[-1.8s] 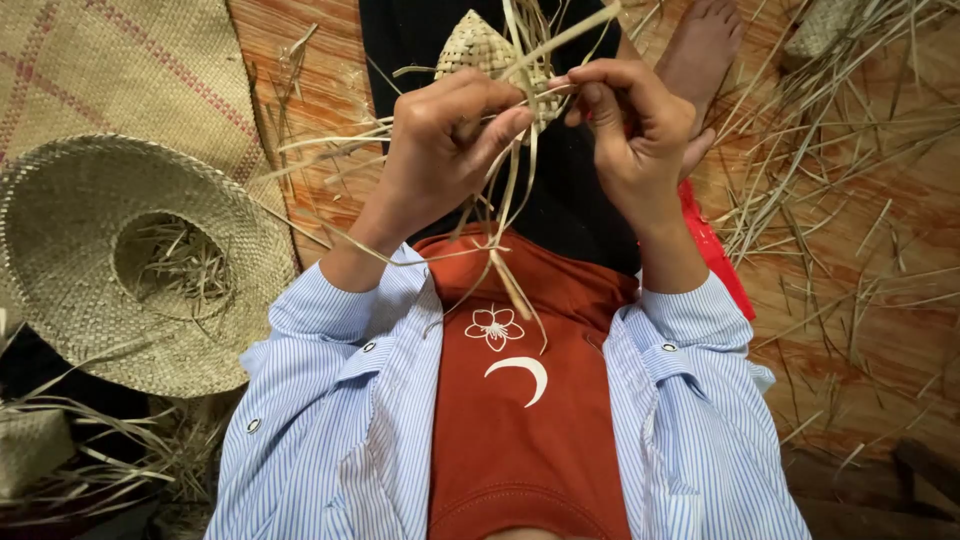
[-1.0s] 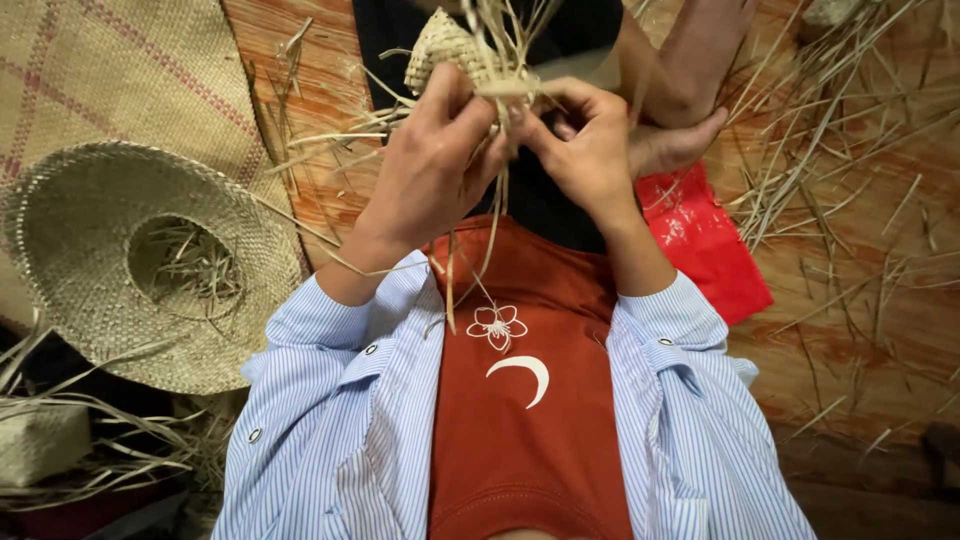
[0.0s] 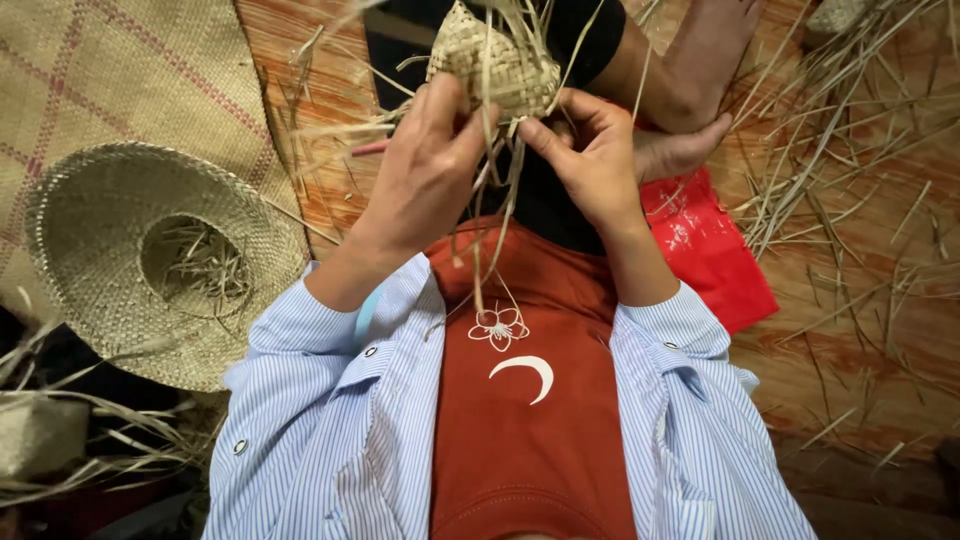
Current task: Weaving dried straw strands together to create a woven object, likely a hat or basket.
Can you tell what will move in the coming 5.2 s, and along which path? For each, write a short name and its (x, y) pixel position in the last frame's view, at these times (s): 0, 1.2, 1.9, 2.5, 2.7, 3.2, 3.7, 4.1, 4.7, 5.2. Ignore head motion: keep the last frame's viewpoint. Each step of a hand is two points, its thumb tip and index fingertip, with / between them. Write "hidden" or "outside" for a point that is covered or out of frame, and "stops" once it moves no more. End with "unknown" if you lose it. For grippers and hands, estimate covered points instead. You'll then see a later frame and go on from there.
small unfinished woven straw basket: (492, 66) (495, 61) (487, 58) (492, 61) (496, 63) (499, 65) (500, 62) (490, 61) (489, 75) (495, 92)
thin pink-handled tool: (372, 147) (377, 138) (383, 136) (385, 128) (386, 125) (386, 123) (386, 123) (359, 131) hidden hidden
left hand: (486, 116)/(493, 103) (498, 115)/(491, 127) (503, 125)/(507, 115) (500, 123)/(508, 116) (499, 117)/(508, 117) (500, 124)/(509, 122) (499, 127)/(508, 122) (477, 118)/(488, 116) (480, 74)/(459, 33) (489, 91)/(464, 59)
right hand: (525, 130)/(524, 103) (537, 127)/(544, 115) (549, 112)/(554, 102) (557, 119)/(560, 118) (555, 118)/(561, 119) (561, 120)/(560, 110) (557, 119)/(564, 119) (543, 119)/(548, 126) (539, 116)/(544, 119) (541, 119)/(548, 113)

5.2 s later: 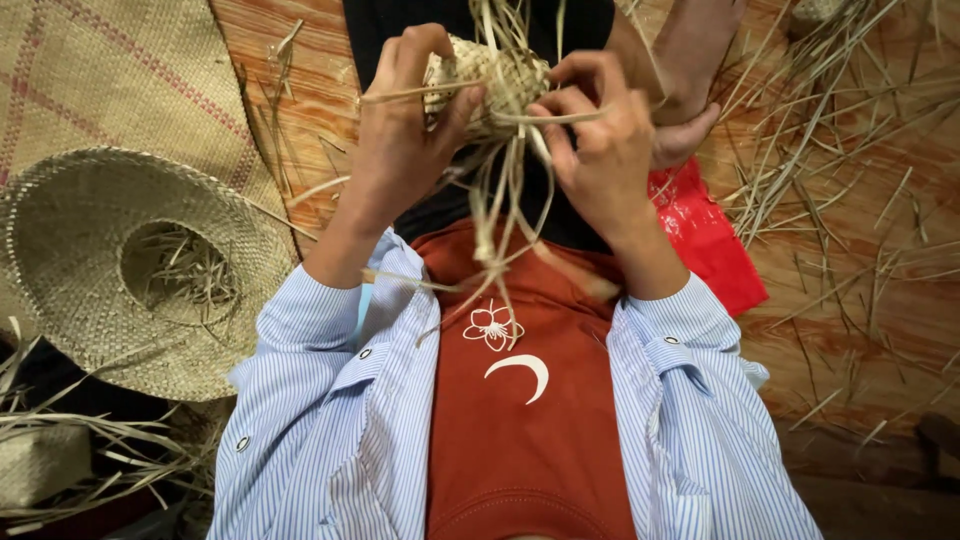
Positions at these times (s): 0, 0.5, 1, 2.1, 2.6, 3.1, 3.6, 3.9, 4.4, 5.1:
small unfinished woven straw basket: (486, 84) (489, 86) (499, 59) (492, 72) (494, 62) (489, 59) (551, 7) (571, 4) (520, 30) (519, 33)
thin pink-handled tool: hidden hidden (365, 124) (365, 121) (359, 125) (378, 83) hidden hidden hidden hidden
left hand: (480, 83)/(453, 50) (476, 99)/(452, 117) (499, 93)/(515, 76) (492, 109)/(509, 60) (514, 123)/(504, 50) (498, 88)/(505, 81) (436, 184)/(444, 176) (352, 234)/(344, 222) (504, 134)/(495, 115) (527, 86)/(524, 68)
right hand: (533, 111)/(540, 104) (537, 133)/(541, 113) (554, 77)/(563, 74) (549, 78)/(555, 81) (544, 98)/(593, 45) (541, 100)/(587, 60) (601, 35)/outside (616, 32)/outside (566, 82)/(576, 70) (590, 50)/(581, 32)

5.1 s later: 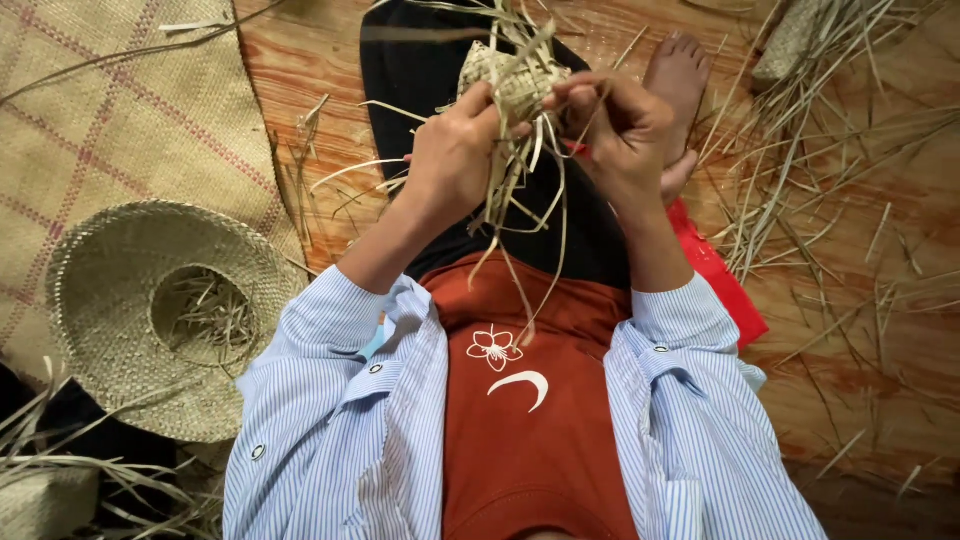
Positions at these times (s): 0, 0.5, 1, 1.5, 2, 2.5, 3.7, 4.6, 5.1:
small unfinished woven straw basket: (513, 84) (513, 93) (508, 98) (493, 93) (516, 76) (530, 82) (520, 114) (507, 126) (509, 124)
thin pink-handled tool: hidden hidden hidden hidden (388, 154) hidden hidden (425, 196) (418, 178)
left hand: (521, 126)/(518, 113) (501, 145)/(513, 125) (469, 162)/(469, 169) (480, 165)/(456, 147) (486, 116)/(489, 122) (520, 135)/(513, 136) (515, 171)/(505, 176) (515, 167)/(511, 170) (520, 161)/(509, 174)
right hand: (572, 96)/(564, 82) (639, 62)/(638, 42) (590, 110)/(585, 106) (539, 120)/(561, 138) (556, 114)/(615, 88) (559, 123)/(583, 86) (577, 118)/(584, 104) (561, 145)/(563, 139) (563, 152)/(567, 138)

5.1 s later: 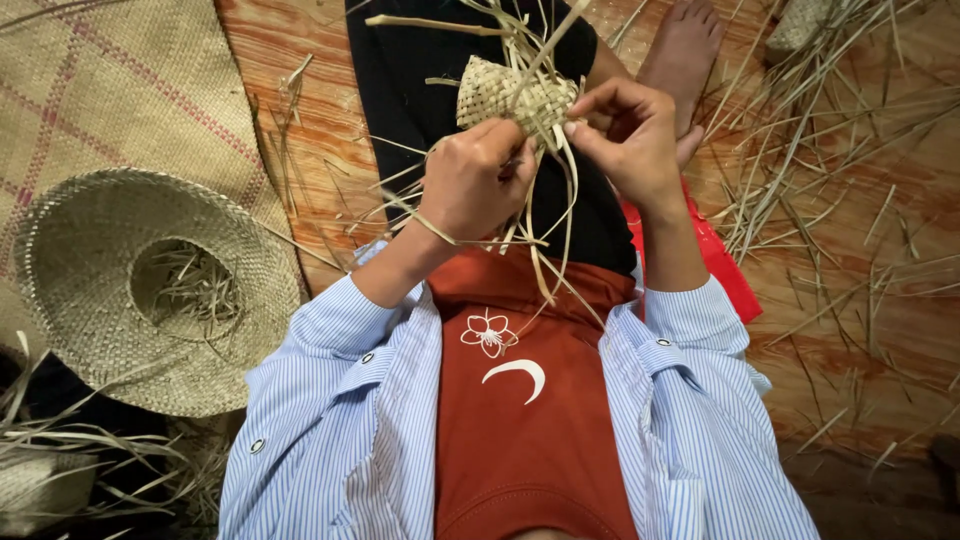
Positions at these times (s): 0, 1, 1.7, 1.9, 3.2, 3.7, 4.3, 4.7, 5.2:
small unfinished woven straw basket: (513, 99) (536, 102) (534, 109) (536, 108) (525, 109) (522, 102) (512, 102) stops
thin pink-handled tool: (414, 160) (399, 120) (406, 129) (408, 131) (415, 133) (400, 140) (406, 149) (379, 160) (360, 166)
left hand: (525, 141)/(513, 155) (519, 125)/(535, 97) (519, 129)/(525, 119) (526, 126)/(524, 120) (522, 127)/(503, 129) (509, 129)/(531, 123) (504, 130)/(520, 114) (477, 138)/(491, 119) (455, 151)/(453, 157)
right hand: (570, 130)/(575, 115) (617, 85)/(631, 79) (594, 118)/(598, 104) (598, 122)/(603, 106) (586, 128)/(591, 126) (579, 128)/(599, 99) (565, 130)/(570, 101) (566, 133)/(558, 117) (559, 144)/(559, 118)

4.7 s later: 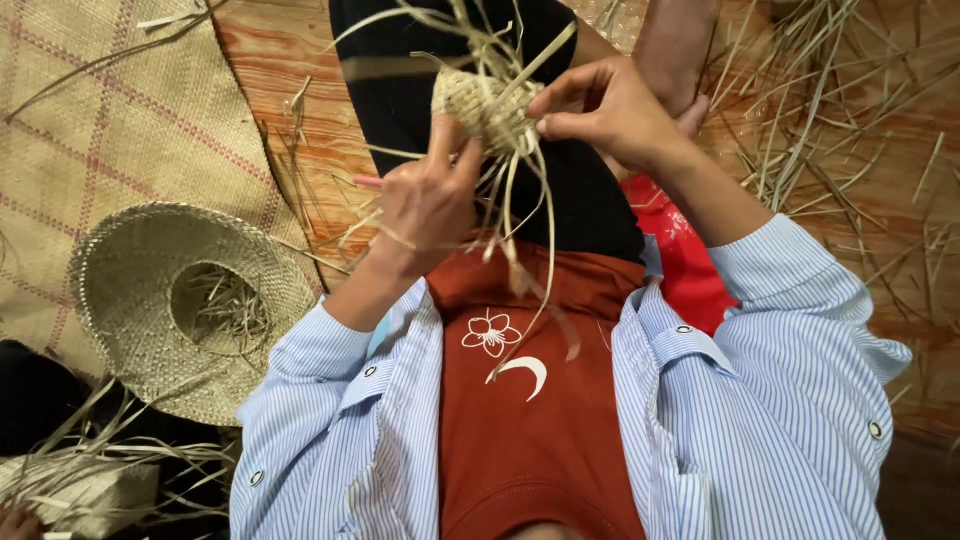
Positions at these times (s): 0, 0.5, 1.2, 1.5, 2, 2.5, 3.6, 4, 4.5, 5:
small unfinished woven straw basket: (486, 108) (485, 108) (492, 99) (497, 104) (485, 69) (480, 18) (527, 23) (503, 33) (507, 52) (482, 67)
thin pink-handled tool: (369, 183) (355, 191) hidden hidden hidden hidden hidden hidden (361, 160) (385, 152)
left hand: (458, 148)/(469, 127) (443, 163)/(441, 168) (434, 179)/(437, 166) (449, 161)/(427, 139) (529, 141)/(508, 65) (514, 93)/(490, 2) (469, 70)/(374, 23) (477, 125)/(456, 137) (429, 98)/(418, 86) (488, 133)/(482, 125)
right hand: (547, 128)/(536, 114) (540, 140)/(535, 115) (548, 118)/(544, 102) (567, 123)/(536, 83) (521, 77)/(524, 65) outside (564, 11)/outside (526, 46)/(501, 19) (533, 51)/(522, 22) (524, 72)/(504, 20)

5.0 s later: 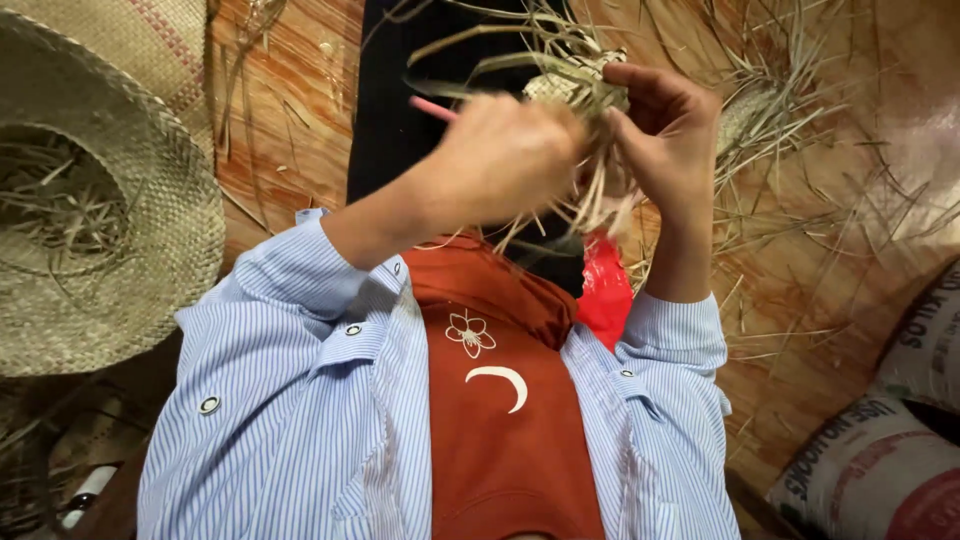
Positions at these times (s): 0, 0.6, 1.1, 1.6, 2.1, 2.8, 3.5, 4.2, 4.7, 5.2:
small unfinished woven straw basket: (573, 93) (574, 105) (583, 92) (576, 84) (571, 80) (559, 70) (562, 82) (561, 87) (565, 87) (569, 103)
thin pink-handled tool: (435, 110) (442, 118) (448, 125) (453, 121) (453, 121) (460, 121) (440, 113) (438, 120) (442, 118) (450, 91)
left hand: (552, 152)/(546, 142) (515, 107)/(534, 42) (573, 107)/(579, 95) (572, 118)/(570, 108) (575, 116)/(570, 101) (574, 106)/(583, 93) (549, 120)/(550, 116) (545, 113)/(548, 117) (557, 123)/(557, 112) (548, 114)/(544, 116)
right hand: (598, 119)/(609, 69) (644, 56)/(613, 65) (614, 88)/(611, 82) (614, 81)/(637, 62) (610, 80)/(639, 64) (610, 80)/(617, 69) (698, 71)/(675, 76) (652, 115)/(649, 78) (622, 129)/(628, 110) (612, 144)/(620, 126)

